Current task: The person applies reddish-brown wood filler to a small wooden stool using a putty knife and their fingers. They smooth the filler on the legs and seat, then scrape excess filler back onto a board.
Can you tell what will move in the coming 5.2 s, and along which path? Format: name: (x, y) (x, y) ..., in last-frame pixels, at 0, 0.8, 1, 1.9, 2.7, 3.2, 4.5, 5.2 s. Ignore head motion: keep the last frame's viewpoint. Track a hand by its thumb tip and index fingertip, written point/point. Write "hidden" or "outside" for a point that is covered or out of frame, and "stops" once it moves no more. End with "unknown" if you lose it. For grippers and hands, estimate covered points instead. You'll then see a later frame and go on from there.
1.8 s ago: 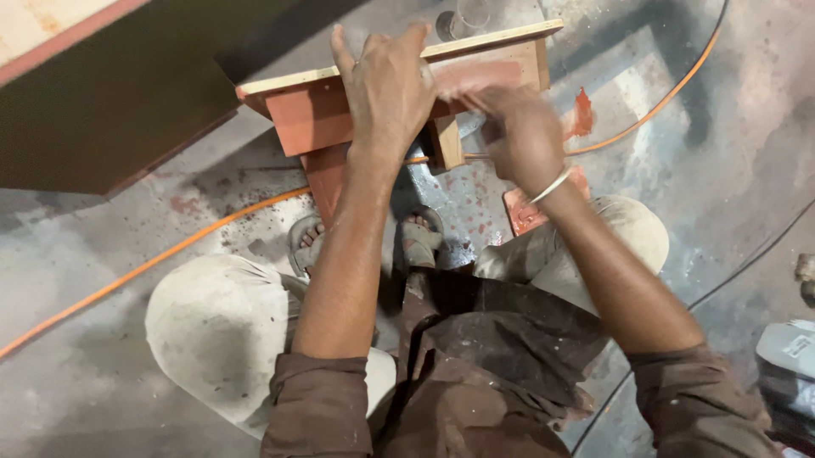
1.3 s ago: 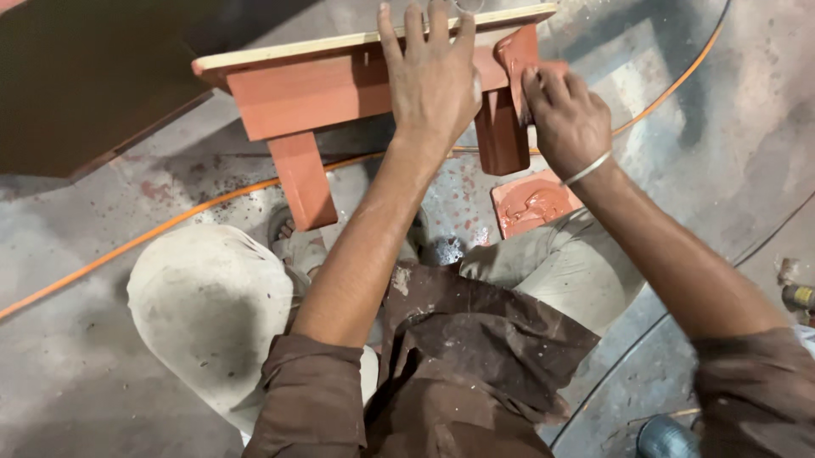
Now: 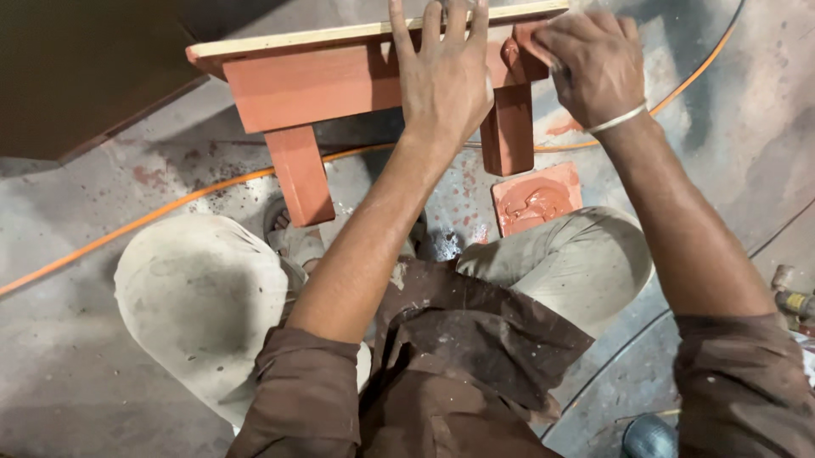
metal putty knife with reddish filler: (532, 43) (535, 76) (519, 59) (527, 48) (471, 85) (358, 110) (283, 159) (508, 217)
left hand: (470, 67)/(473, 10) (461, 70)/(473, 7) (458, 69)/(474, 6) (470, 61)/(476, 9) (431, 58)/(441, 28) (331, 12)/(328, 16) outside (477, 230)/(487, 224)
right hand: (552, 68)/(541, 52) (558, 103)/(541, 70) (547, 84)/(522, 48) (547, 63)/(533, 36) (497, 125)/(486, 94) (381, 117)/(375, 101) (320, 160)/(319, 148) (565, 219)/(600, 180)

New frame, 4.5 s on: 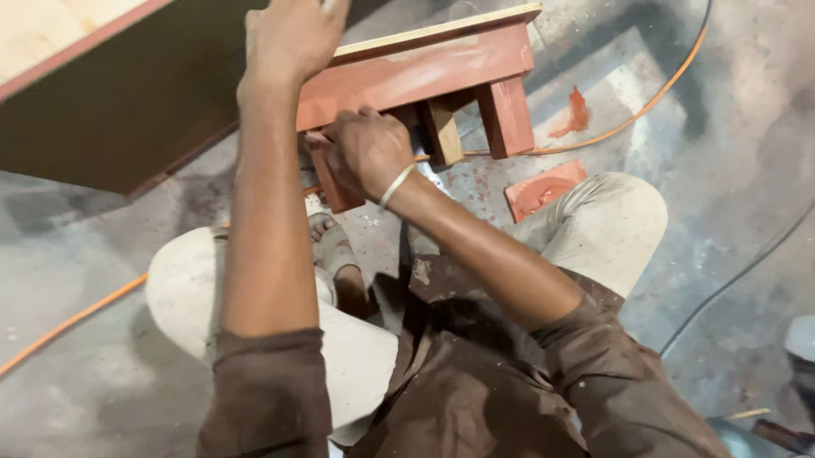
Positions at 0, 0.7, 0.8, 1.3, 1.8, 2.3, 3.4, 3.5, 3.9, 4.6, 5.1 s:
metal putty knife with reddish filler: (320, 140) (511, 138) (512, 125) (492, 109) (483, 109) (478, 108) (479, 132) (488, 163) (488, 171) (311, 178) (211, 185)
left hand: outside (487, 154)/(495, 149) (487, 141)/(499, 133) (465, 115)/(476, 106) (458, 118)/(470, 104) (453, 117)/(463, 104) (452, 134)/(464, 126) (458, 149)/(479, 133) (454, 156)/(478, 137) (274, 187)/(288, 178) (191, 216)/(184, 178)
right hand: (349, 138)/(348, 129) (560, 134)/(581, 89) (557, 131)/(564, 84) (556, 90)/(553, 62) (541, 99)/(533, 54) (530, 106)/(541, 70) (527, 130)/(516, 83) (538, 151)/(519, 101) (553, 171)/(529, 128) (392, 210)/(360, 180) (268, 170)/(310, 120)

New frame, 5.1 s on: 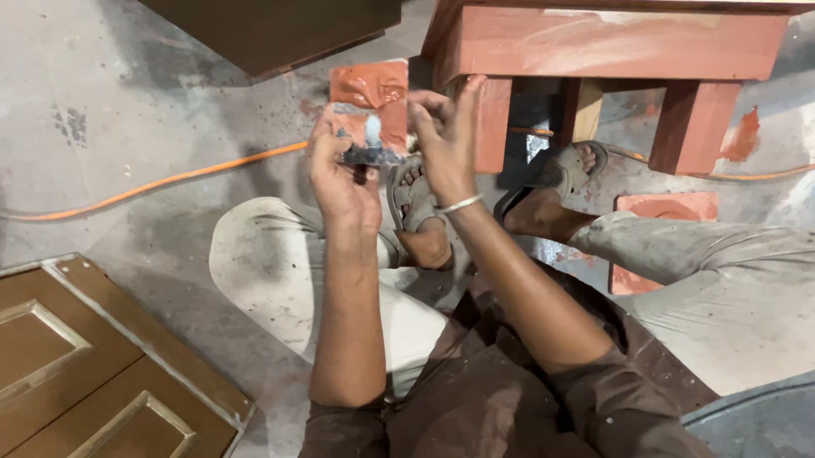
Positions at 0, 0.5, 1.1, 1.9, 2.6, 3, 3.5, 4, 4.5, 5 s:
metal putty knife with reddish filler: (369, 112) (521, 198) (618, 154) (599, 107) (589, 102) (595, 156) (605, 188) (599, 160) (575, 114) (539, 77)
left hand: (342, 139)/(345, 94) (471, 177)/(508, 152) (586, 127)/(610, 124) (557, 100)/(582, 89) (546, 99)/(575, 82) (553, 133)/(584, 113) (576, 160)/(623, 140) (580, 131)/(603, 131) (527, 119)/(545, 104) (497, 85)/(514, 69)
right hand: (418, 109)/(480, 67) (569, 204)/(555, 146) (686, 218)/(678, 169) (760, 56)/(776, 27) (712, 43)/(731, 32) (665, 139)/(650, 98) (683, 212)/(681, 154) (672, 211)/(649, 167) (694, 66)/(707, 32) (591, 46)/(611, 33)

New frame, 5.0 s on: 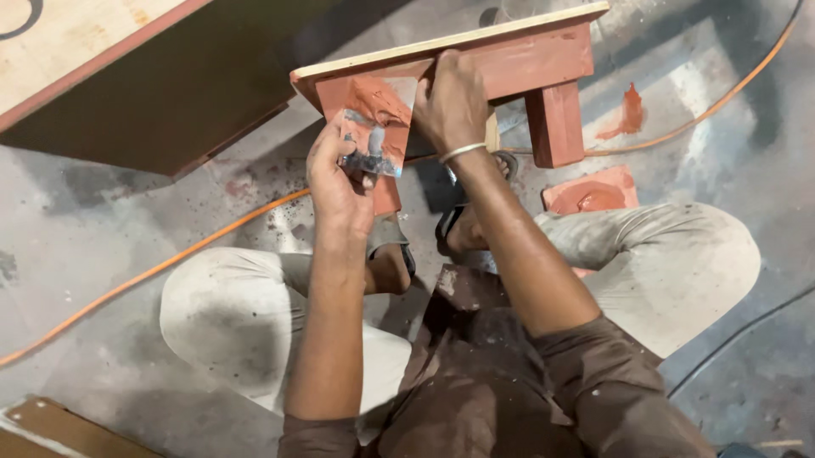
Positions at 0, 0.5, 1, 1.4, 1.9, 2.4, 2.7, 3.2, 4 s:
metal putty knife with reddish filler: (378, 125) (386, 139) (406, 178) (469, 211) (446, 176) (427, 163) (378, 152) (423, 198) (336, 139)
left hand: (346, 140)/(354, 124) (351, 151)/(367, 127) (370, 174)/(385, 159) (435, 188)/(464, 164) (412, 166)/(441, 136) (393, 160)/(415, 130) (352, 161)/(369, 137) (392, 187)/(420, 160) (304, 153)/(310, 142)
right hand: (437, 81)/(450, 67) (536, 55)/(544, 52) (465, 148)/(426, 114) (525, 216)/(499, 173) (560, 73)/(591, 33) (559, 63)/(578, 23) (403, 86)/(407, 74) (489, 190)/(442, 157) (459, 93)/(467, 52)

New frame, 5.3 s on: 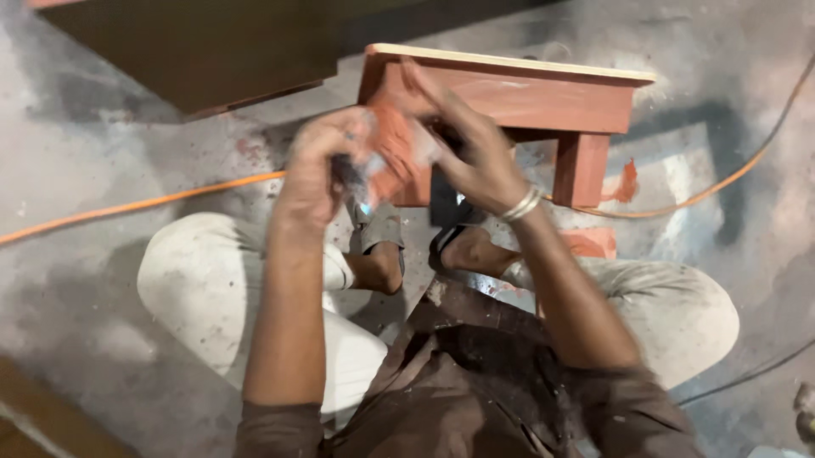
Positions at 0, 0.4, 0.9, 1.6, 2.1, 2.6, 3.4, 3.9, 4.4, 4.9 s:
metal putty knife with reddish filler: (386, 155) (444, 192) (423, 158) (302, 88) (389, 166) (353, 113) (422, 141) (535, 239) (508, 215) (523, 179)
left hand: (349, 137)/(360, 125) (414, 169)/(447, 152) (396, 129)/(412, 130) (264, 100)/(270, 83) (349, 144)/(370, 119) (317, 122)/(336, 80) (391, 137)/(413, 114) (512, 211)/(537, 201) (499, 183)/(511, 183) (492, 156)/(510, 154)
right hand: (430, 140)/(420, 79) (504, 207)/(484, 154) (474, 192)/(446, 152) (370, 80)/(399, 57) (452, 166)/(433, 141) (413, 113)/(404, 77) (627, 124)/(621, 87) (607, 257)/(580, 204) (561, 254)/(537, 208) (632, 103)/(676, 70)

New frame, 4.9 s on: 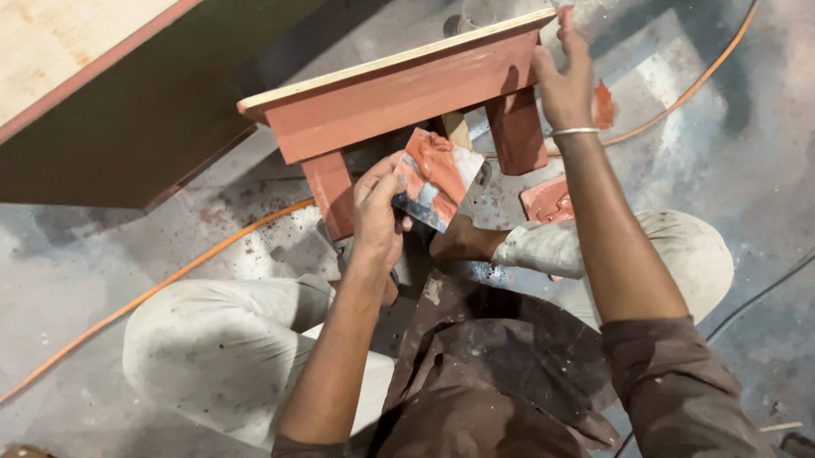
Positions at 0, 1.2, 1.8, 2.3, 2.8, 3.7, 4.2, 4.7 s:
metal putty knife with reddish filler: (436, 178) (432, 180) (438, 181) (418, 177) (412, 202) (429, 211) (421, 179) (328, 139)
left hand: (395, 167)/(414, 157) (396, 174)/(414, 156) (401, 176)/(419, 159) (382, 173)/(397, 156) (383, 196)/(408, 168) (404, 186)/(421, 171) (388, 183)/(404, 166) (291, 140)/(302, 144)
right hand: (537, 48)/outside (540, 56)/(560, 16) (516, 60)/(550, 7) (510, 59)/(512, 16) (495, 176)/(432, 173) (485, 237)/(434, 204) (479, 67)/(518, 9) (511, 67)/(508, 13)

